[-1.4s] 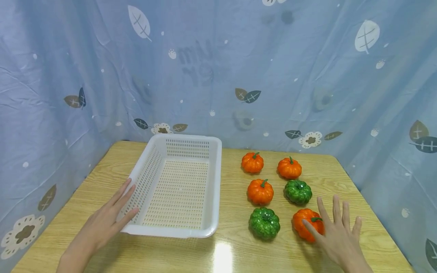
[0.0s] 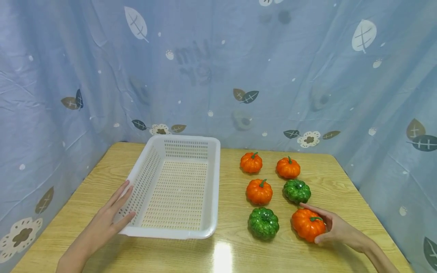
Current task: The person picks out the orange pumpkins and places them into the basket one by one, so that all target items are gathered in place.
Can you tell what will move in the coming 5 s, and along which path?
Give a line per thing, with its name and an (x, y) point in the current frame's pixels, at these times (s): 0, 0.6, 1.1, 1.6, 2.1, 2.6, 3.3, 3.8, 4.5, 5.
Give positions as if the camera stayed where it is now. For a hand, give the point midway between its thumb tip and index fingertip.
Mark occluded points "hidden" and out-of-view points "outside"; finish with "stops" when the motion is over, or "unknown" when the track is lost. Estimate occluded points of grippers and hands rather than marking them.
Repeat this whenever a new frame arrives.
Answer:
orange toy pumpkin: (309, 225) (311, 223) (303, 215) (297, 207) (280, 179) (258, 162) (245, 152) (224, 144) (189, 135) (170, 136)
right hand: (310, 222) (309, 222) (300, 214) (295, 205) (278, 176) (255, 161) (240, 147) (220, 141) (186, 131) (167, 132)

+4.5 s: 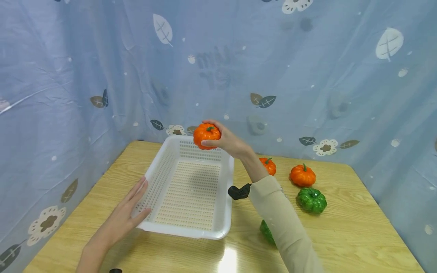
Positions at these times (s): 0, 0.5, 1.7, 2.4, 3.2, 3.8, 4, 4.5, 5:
orange toy pumpkin: (207, 136) (188, 136) (181, 157) (183, 163) stops
right hand: (203, 132) (184, 132) (178, 156) (180, 161) (180, 160) (182, 160) (182, 160) (183, 160) (187, 155)

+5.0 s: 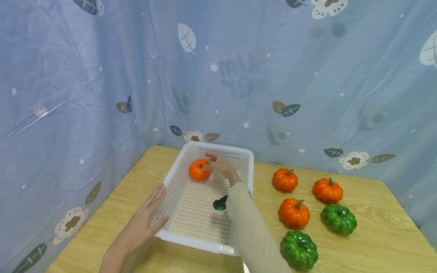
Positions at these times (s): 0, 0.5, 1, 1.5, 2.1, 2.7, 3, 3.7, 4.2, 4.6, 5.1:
right hand: (205, 162) (210, 146) (231, 132) (256, 148) (293, 189) (307, 200) (305, 201) (300, 203) (299, 207) (297, 208) (294, 208)

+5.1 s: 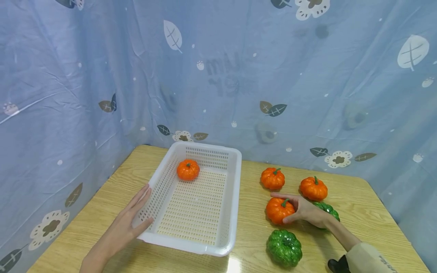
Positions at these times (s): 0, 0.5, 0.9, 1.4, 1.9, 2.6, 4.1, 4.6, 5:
orange toy pumpkin: (281, 211) (287, 206) (288, 204) (286, 197) (277, 184) (260, 169) (222, 159) (217, 163) (216, 166)
right hand: (280, 207) (286, 201) (285, 199) (283, 193) (273, 180) (256, 165) (218, 154) (214, 159) (214, 163)

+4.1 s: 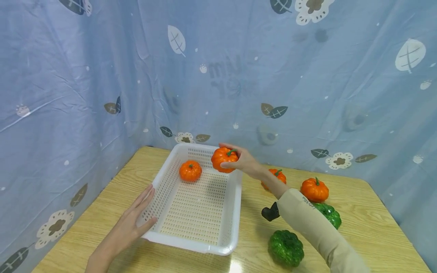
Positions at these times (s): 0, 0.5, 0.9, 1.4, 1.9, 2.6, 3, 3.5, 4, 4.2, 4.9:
orange toy pumpkin: (225, 160) (219, 164) (219, 166) (217, 172) (217, 174) (217, 178) (217, 181) stops
right hand: (221, 155) (216, 160) (216, 164) (214, 171) (215, 174) (213, 179) (214, 183) (215, 182) (217, 180) (218, 180) (218, 175)

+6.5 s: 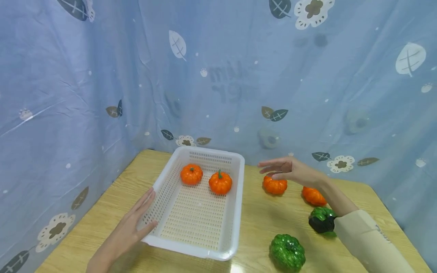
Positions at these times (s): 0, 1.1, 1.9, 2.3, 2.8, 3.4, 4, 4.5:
orange toy pumpkin: (314, 196) (314, 196) (314, 196) (314, 196) (314, 196) (317, 192) (320, 192) (329, 186)
right hand: (268, 173) (299, 185) (337, 189) (334, 189) (327, 191) (318, 190) (317, 189) (324, 183)

